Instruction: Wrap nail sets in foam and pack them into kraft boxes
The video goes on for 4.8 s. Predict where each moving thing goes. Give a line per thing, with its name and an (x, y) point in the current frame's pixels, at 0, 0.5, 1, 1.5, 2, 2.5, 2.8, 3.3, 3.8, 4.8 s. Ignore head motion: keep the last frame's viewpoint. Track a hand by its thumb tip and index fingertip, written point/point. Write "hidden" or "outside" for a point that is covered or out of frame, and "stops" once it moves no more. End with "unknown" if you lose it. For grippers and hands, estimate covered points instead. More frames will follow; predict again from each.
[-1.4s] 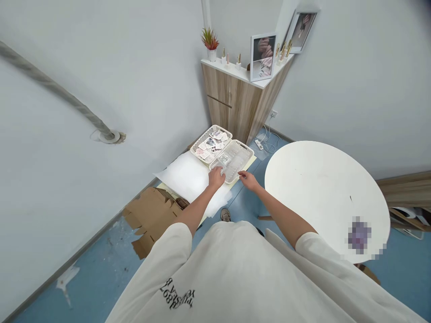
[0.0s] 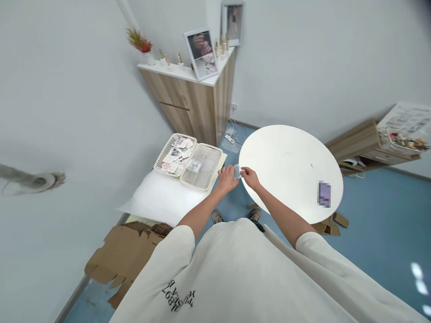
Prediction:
small clear plastic case: (237, 171) (276, 182) (282, 186) (281, 185) (281, 184) (282, 184) (282, 184) (280, 182) (280, 182) (281, 178)
left hand: (238, 179)/(237, 170) (277, 184)/(277, 178) (281, 193)/(281, 191) (282, 190)/(280, 185) (282, 185)/(282, 179) (283, 179)/(281, 178) (282, 179)/(281, 178) (280, 183)/(277, 177) (277, 187)/(276, 181) (259, 176)/(258, 173)
right hand: (242, 172)/(240, 170) (285, 183)/(284, 183) (293, 188)/(290, 185) (291, 191)/(286, 187) (289, 188)/(287, 185) (292, 182)/(287, 184) (291, 185)/(287, 186) (292, 185)/(287, 184) (291, 188)/(287, 186) (275, 173)/(270, 171)

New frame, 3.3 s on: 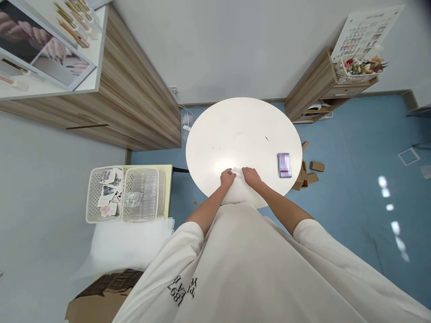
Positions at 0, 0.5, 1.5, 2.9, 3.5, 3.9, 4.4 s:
card of pink press-on nails: hidden hidden hidden hidden hidden (60, 232) (126, 208)
left hand: (234, 176)/(232, 170) (232, 182)/(231, 175) (204, 184)/(203, 179) (114, 209)/(111, 206) (90, 214)/(94, 207) (88, 214)/(86, 207) (149, 190)/(150, 185)
right hand: (246, 175)/(242, 174) (246, 177)/(243, 174) (220, 174)/(215, 173) (134, 199)/(133, 199) (131, 205)/(130, 204) (132, 207)/(130, 206) (159, 193)/(160, 191)

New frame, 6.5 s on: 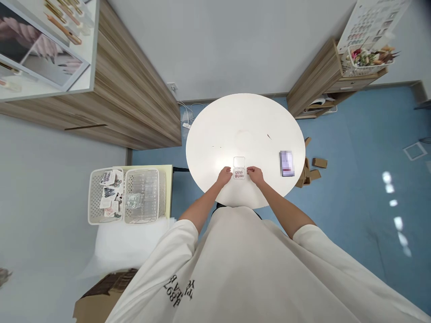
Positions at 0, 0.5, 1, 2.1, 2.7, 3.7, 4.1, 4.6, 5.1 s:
small clear plastic case: (239, 168) (240, 169) (239, 167) (239, 168) (236, 169) (217, 165) stops
card of pink press-on nails: (239, 173) (239, 173) (239, 173) (239, 169) (236, 171) (217, 165) stops
left hand: (232, 175)/(231, 169) (235, 167)/(233, 159) (234, 167)/(235, 160) (234, 188)/(239, 179) (228, 188)/(235, 179) (208, 191)/(213, 179) (213, 215)/(216, 204) (191, 244)/(192, 231) (163, 258)/(164, 246)
right hand: (249, 172)/(247, 170) (245, 165)/(245, 160) (248, 161)/(246, 158) (246, 183)/(242, 173) (244, 184)/(239, 174) (230, 193)/(230, 180) (237, 206)/(235, 198) (216, 229)/(212, 221) (179, 248)/(177, 240)

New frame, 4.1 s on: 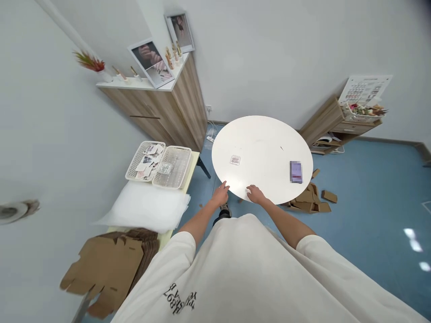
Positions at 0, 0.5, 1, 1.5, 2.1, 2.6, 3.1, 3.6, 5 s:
white foam sheet: (145, 207) (145, 207) (145, 207) (142, 205) (142, 208) (179, 206) (228, 180) (245, 171) (251, 166)
left hand: (226, 194)/(229, 187) (203, 213)/(205, 203) (174, 221)/(176, 212) (174, 220)/(178, 210) (173, 222)/(179, 210) (195, 216)/(200, 207) (226, 194)/(228, 187) (244, 187)/(245, 181) (247, 183)/(250, 179)
right hand: (248, 193)/(247, 188) (226, 206)/(224, 201) (191, 215)/(189, 210) (187, 217)/(186, 212) (177, 205)/(177, 202) (210, 195)/(208, 189) (247, 175)/(248, 169) (264, 174)/(267, 171) (259, 181)/(259, 176)

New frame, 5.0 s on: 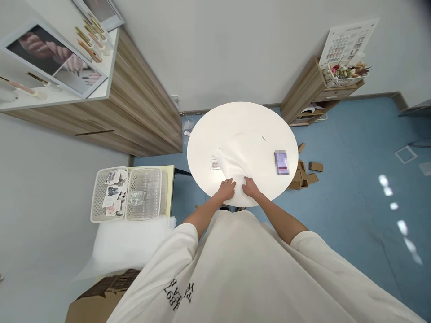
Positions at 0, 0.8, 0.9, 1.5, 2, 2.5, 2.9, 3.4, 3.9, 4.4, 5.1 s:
small clear plastic case: (215, 164) (215, 164) (215, 164) (216, 164) (222, 164) (238, 165) (238, 165) (237, 165) (237, 165) (241, 165) hidden
card of pink press-on nails: (215, 164) (215, 164) (215, 164) (216, 164) (222, 164) (238, 165) (238, 165) (237, 164) hidden hidden hidden
left hand: (232, 191)/(236, 185) (233, 192)/(238, 182) (233, 191)/(237, 182) (211, 170)/(216, 164) (218, 170)/(221, 163) (234, 170)/(238, 165) (234, 171)/(238, 164) (230, 165)/(231, 160) (233, 177)/(240, 173) (233, 172)/(238, 166) (235, 188)/(237, 181)
right hand: (245, 185)/(245, 178) (246, 188)/(245, 180) (245, 189)/(244, 181) (245, 189)/(244, 183) (250, 187)/(246, 181) (250, 185)/(246, 181) (251, 184)/(247, 181) (248, 172)/(247, 173) (248, 166)/(247, 166) (248, 164)/(247, 163) (246, 189)/(240, 183)

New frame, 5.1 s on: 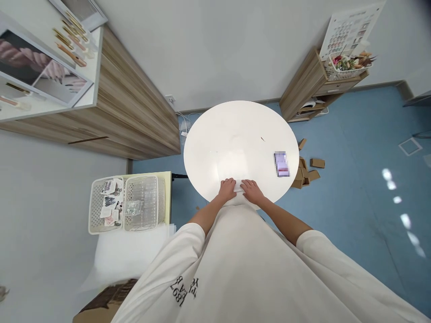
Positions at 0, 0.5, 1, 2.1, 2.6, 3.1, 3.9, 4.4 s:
left hand: (234, 193)/(236, 186) (235, 193)/(235, 186) (233, 178)/(233, 178) (232, 183)/(229, 173) (224, 184)/(220, 181) unknown
right hand: (245, 193)/(240, 187) (244, 191)/(240, 188) (241, 177)/(238, 175) (243, 185)/(239, 176) (239, 189)/(235, 184) (241, 191)/(235, 184) (248, 178)/(252, 176) (247, 178)/(249, 177)

